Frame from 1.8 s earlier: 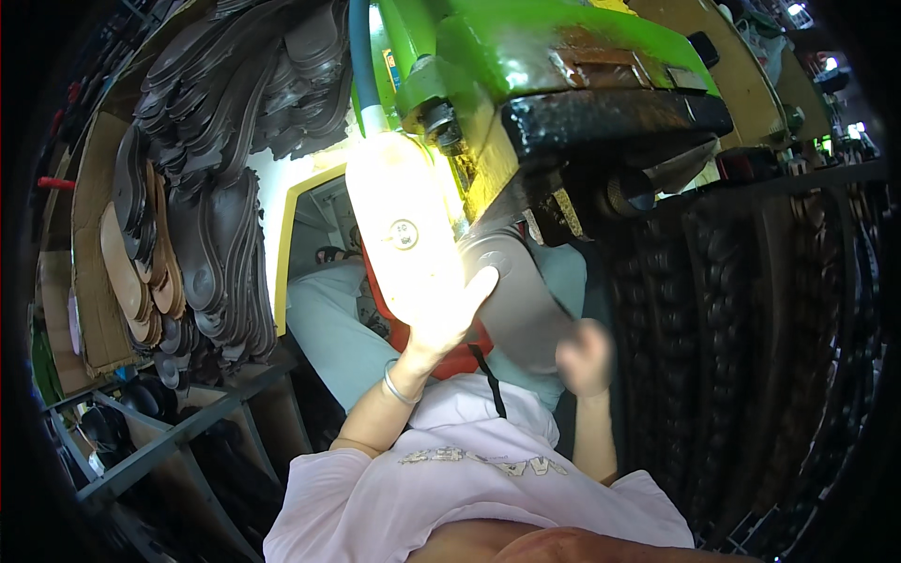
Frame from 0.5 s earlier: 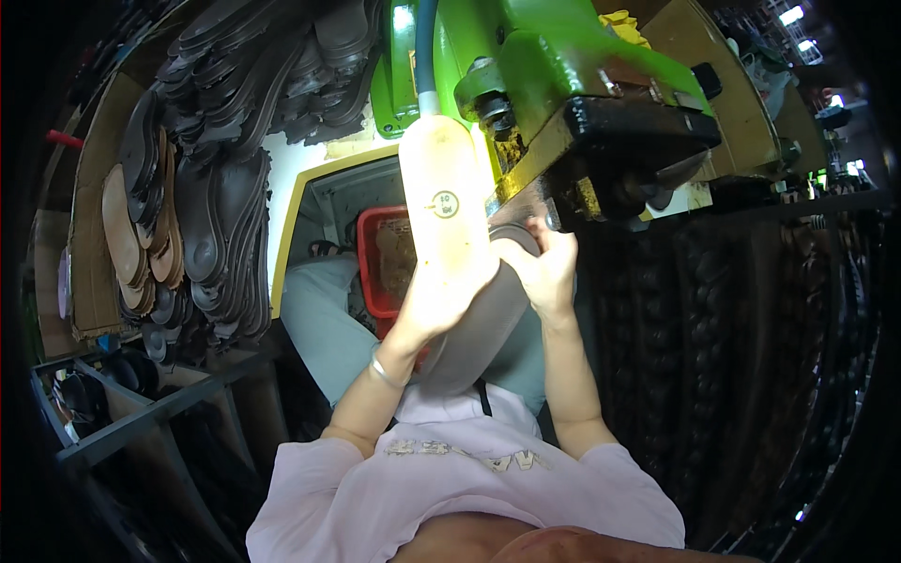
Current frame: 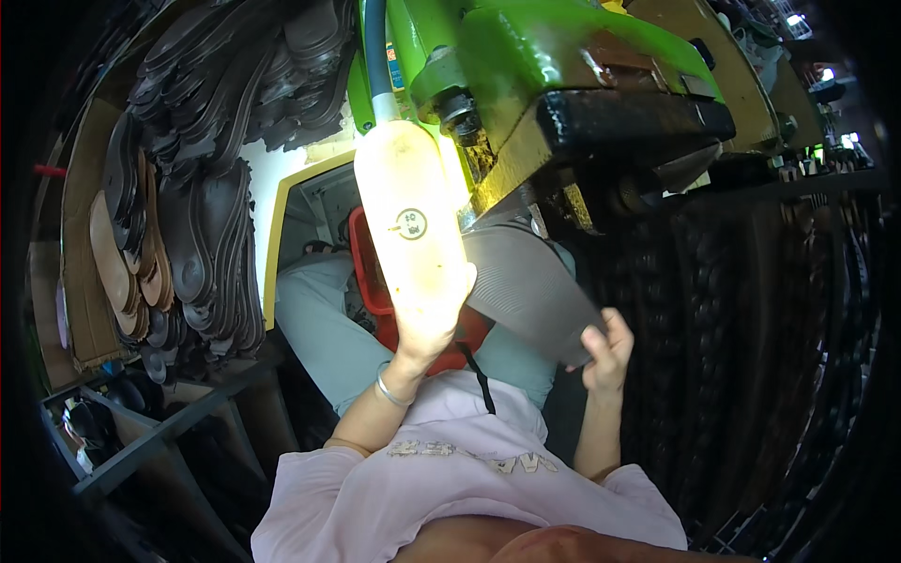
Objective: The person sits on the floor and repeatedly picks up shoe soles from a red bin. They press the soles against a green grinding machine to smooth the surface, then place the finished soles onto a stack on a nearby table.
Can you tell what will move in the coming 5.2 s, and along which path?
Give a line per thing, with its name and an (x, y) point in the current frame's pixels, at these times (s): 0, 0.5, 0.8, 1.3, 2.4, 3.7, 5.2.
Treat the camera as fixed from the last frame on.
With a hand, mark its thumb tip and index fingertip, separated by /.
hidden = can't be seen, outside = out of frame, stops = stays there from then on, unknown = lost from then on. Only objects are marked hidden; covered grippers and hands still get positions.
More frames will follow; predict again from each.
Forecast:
dark brown shoe sole: (527, 293) (531, 277) (529, 290) (519, 267) (489, 278) (502, 262) (677, 137)
left hand: (461, 271)/(452, 246) (495, 271)/(491, 256) (497, 241)/(499, 249) (440, 281)/(429, 252) (449, 325)/(448, 308) (412, 287)/(408, 273) (195, 258)/(165, 255)
right hand: (587, 330)/(582, 316) (556, 313)/(557, 284) (528, 348)/(521, 325) (608, 248)/(606, 229) (515, 248)/(523, 224) (582, 251)/(589, 231) (680, 199)/(684, 192)

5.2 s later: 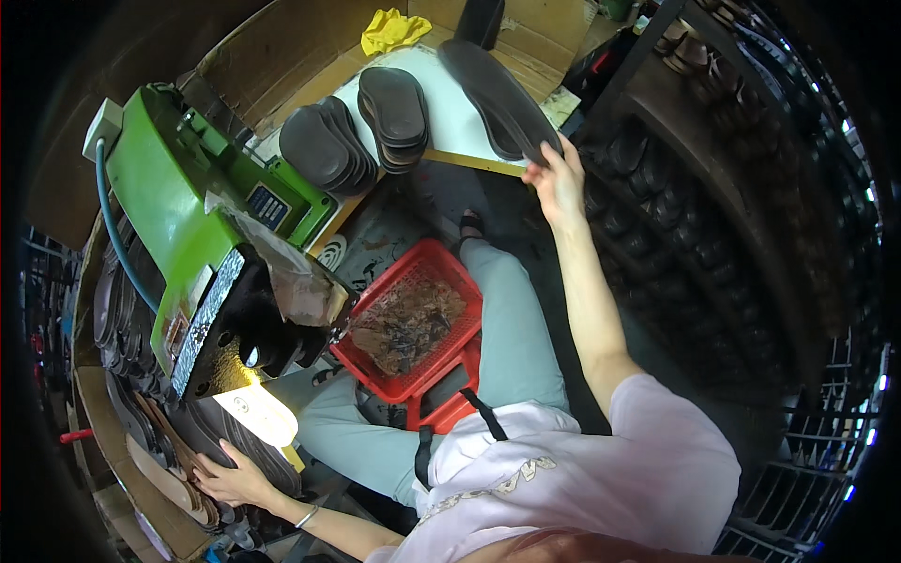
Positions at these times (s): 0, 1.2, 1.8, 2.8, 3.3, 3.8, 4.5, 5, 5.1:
dark brown shoe sole: (500, 99) (500, 118) stops
dark brown shoe sole: hidden (194, 435) (241, 487) (402, 349) (434, 321) (379, 356) (409, 355) (438, 314) (421, 310)
left hand: (219, 445)/(199, 453) (192, 440)/(190, 445) (207, 526)/(209, 530) (383, 326)/(383, 336) (396, 345)/(373, 328) (340, 398)/(327, 385) (380, 338)/(370, 327) (386, 349)/(364, 334) (382, 349)/(358, 333)
right hand: (546, 148)/(551, 135) (456, 370)/(454, 362) (458, 365)/(454, 362) (446, 413)/(427, 387) (515, 303)/(513, 277) (437, 267)/(427, 240) (430, 373)/(422, 335) (510, 245)/(504, 227) (479, 213)/(472, 200)

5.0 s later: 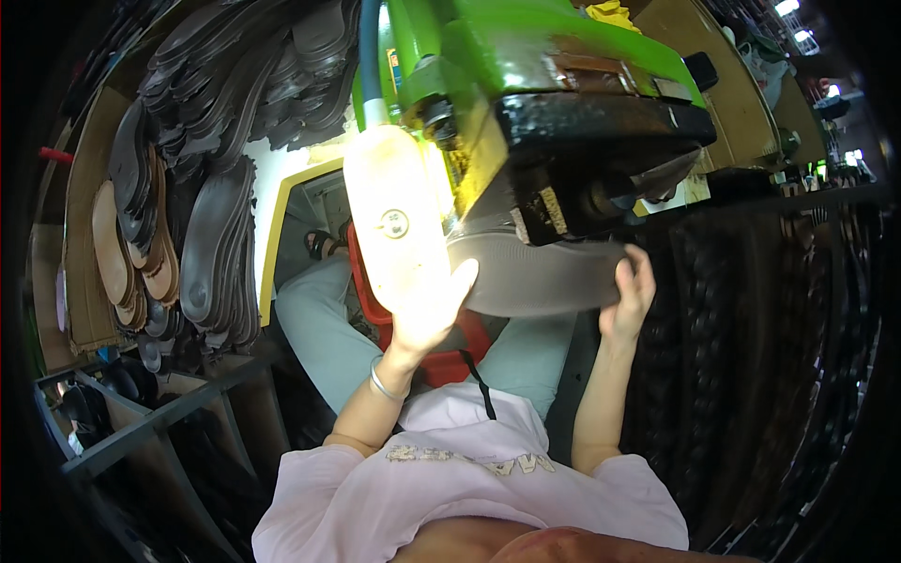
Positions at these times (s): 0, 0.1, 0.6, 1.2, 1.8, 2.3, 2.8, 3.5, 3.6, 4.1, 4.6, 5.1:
dark brown shoe sole: (535, 276) (529, 263) (402, 286) (501, 302) (621, 118) (628, 114) (635, 111) hidden hidden hidden hidden hidden
dark brown shoe sole: (210, 245) (210, 245) (210, 245) (210, 245) (210, 233) (212, 248) (419, 323) (497, 299) (490, 304) (534, 265) (442, 299) (486, 306)
left hand: (460, 272)/(451, 244) (461, 270)/(450, 239) (327, 288)/(319, 266) (459, 335)/(448, 316) (221, 274)/(191, 268) (196, 300)/(159, 301) (331, 325)/(325, 263) (499, 266)/(498, 250) (492, 273)/(489, 252) (456, 273)/(451, 252) (367, 343)/(365, 321) (459, 271)/(454, 252)
right hand: (620, 264)/(621, 247) (623, 223)/(620, 208) (509, 243)/(508, 214) (522, 256)/(543, 230) (614, 145)/(632, 148) (598, 148)/(619, 127) (606, 141)/(632, 127) (475, 366)/(475, 337) (480, 371)/(480, 344) (608, 251)/(614, 226) (503, 257)/(513, 215) (467, 364)/(479, 327)

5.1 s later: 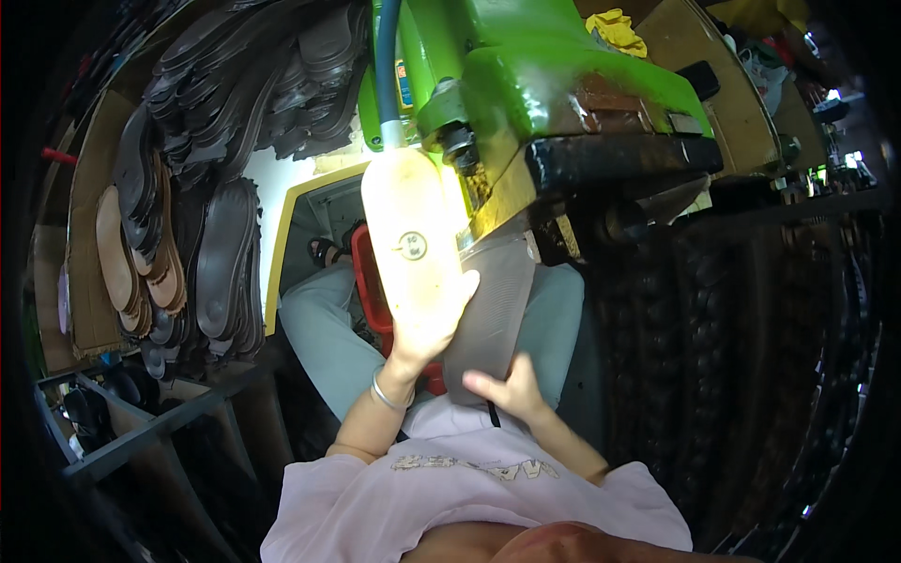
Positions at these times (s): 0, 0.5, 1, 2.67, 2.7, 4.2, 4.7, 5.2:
dark brown shoe sole: (491, 317) (546, 289) (429, 292) hidden hidden hidden hidden hidden
dark brown shoe sole: (222, 256) (222, 256) (222, 256) (482, 343) (493, 338) (430, 306) (494, 315) (534, 296)
left hand: (464, 282)/(460, 263) (475, 288)/(466, 260) (347, 290)/(340, 265) (440, 367)/(431, 309) (451, 349)/(433, 285) (355, 320)/(352, 301) (488, 273)/(482, 256) (464, 288)/(453, 263)
right hand: (472, 374)/(484, 337) (633, 284)/(632, 263) (534, 245)/(531, 214) (528, 342)/(526, 305) (540, 345)/(542, 307) (510, 255)/(525, 216) (504, 270)/(520, 243) (601, 330)/(600, 314)

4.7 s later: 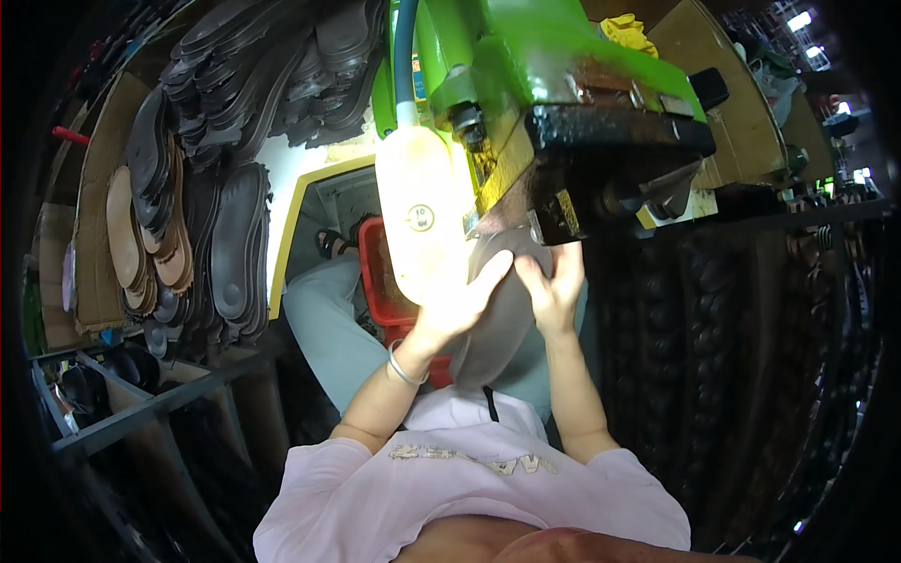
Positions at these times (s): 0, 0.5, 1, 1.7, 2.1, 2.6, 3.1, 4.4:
dark brown shoe sole: (497, 307) (537, 288) (475, 281) (523, 307) (701, 178) hidden hidden hidden
dark brown shoe sole: (237, 241) (237, 241) (237, 241) (237, 241) (244, 237) (240, 259) (480, 348) (453, 285)
left hand: (493, 266)/(488, 250) (469, 280)/(459, 255) (391, 307)/(381, 277) (474, 346)/(458, 306) (253, 279)/(221, 258) (252, 319)/(214, 291) (470, 335)/(451, 259) (377, 312)/(371, 294)
right hand: (509, 264)/(526, 238) (603, 328)/(602, 313) (558, 239)/(550, 214) (543, 256)/(557, 230) (695, 203)/(703, 206) (512, 261)/(508, 252) (525, 383)/(528, 337) (537, 260)/(548, 217)

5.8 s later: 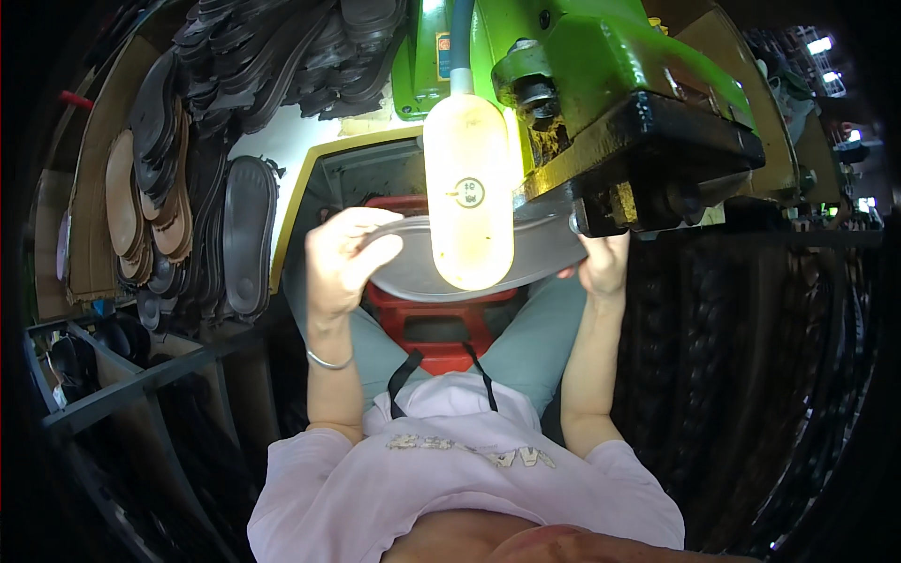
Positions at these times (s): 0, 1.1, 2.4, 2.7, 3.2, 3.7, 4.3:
dark brown shoe sole: (472, 255) (702, 151) hidden hidden hidden hidden hidden
dark brown shoe sole: (249, 234) (246, 225) (516, 296) (566, 278) (480, 252) (480, 294) (528, 302)
left hand: (397, 246)/(395, 220) (264, 279)/(227, 251) (503, 255)/(498, 244) (499, 257)/(495, 240) (410, 248)/(406, 226) (438, 331)/(438, 310) (512, 252)/(507, 249)
right hand: (581, 216)/(575, 195) (710, 204)/(727, 201) (514, 358)/(518, 333) (624, 292)/(635, 276) (589, 225)/(595, 195) (499, 247)/(513, 210) (503, 369)/(499, 356)

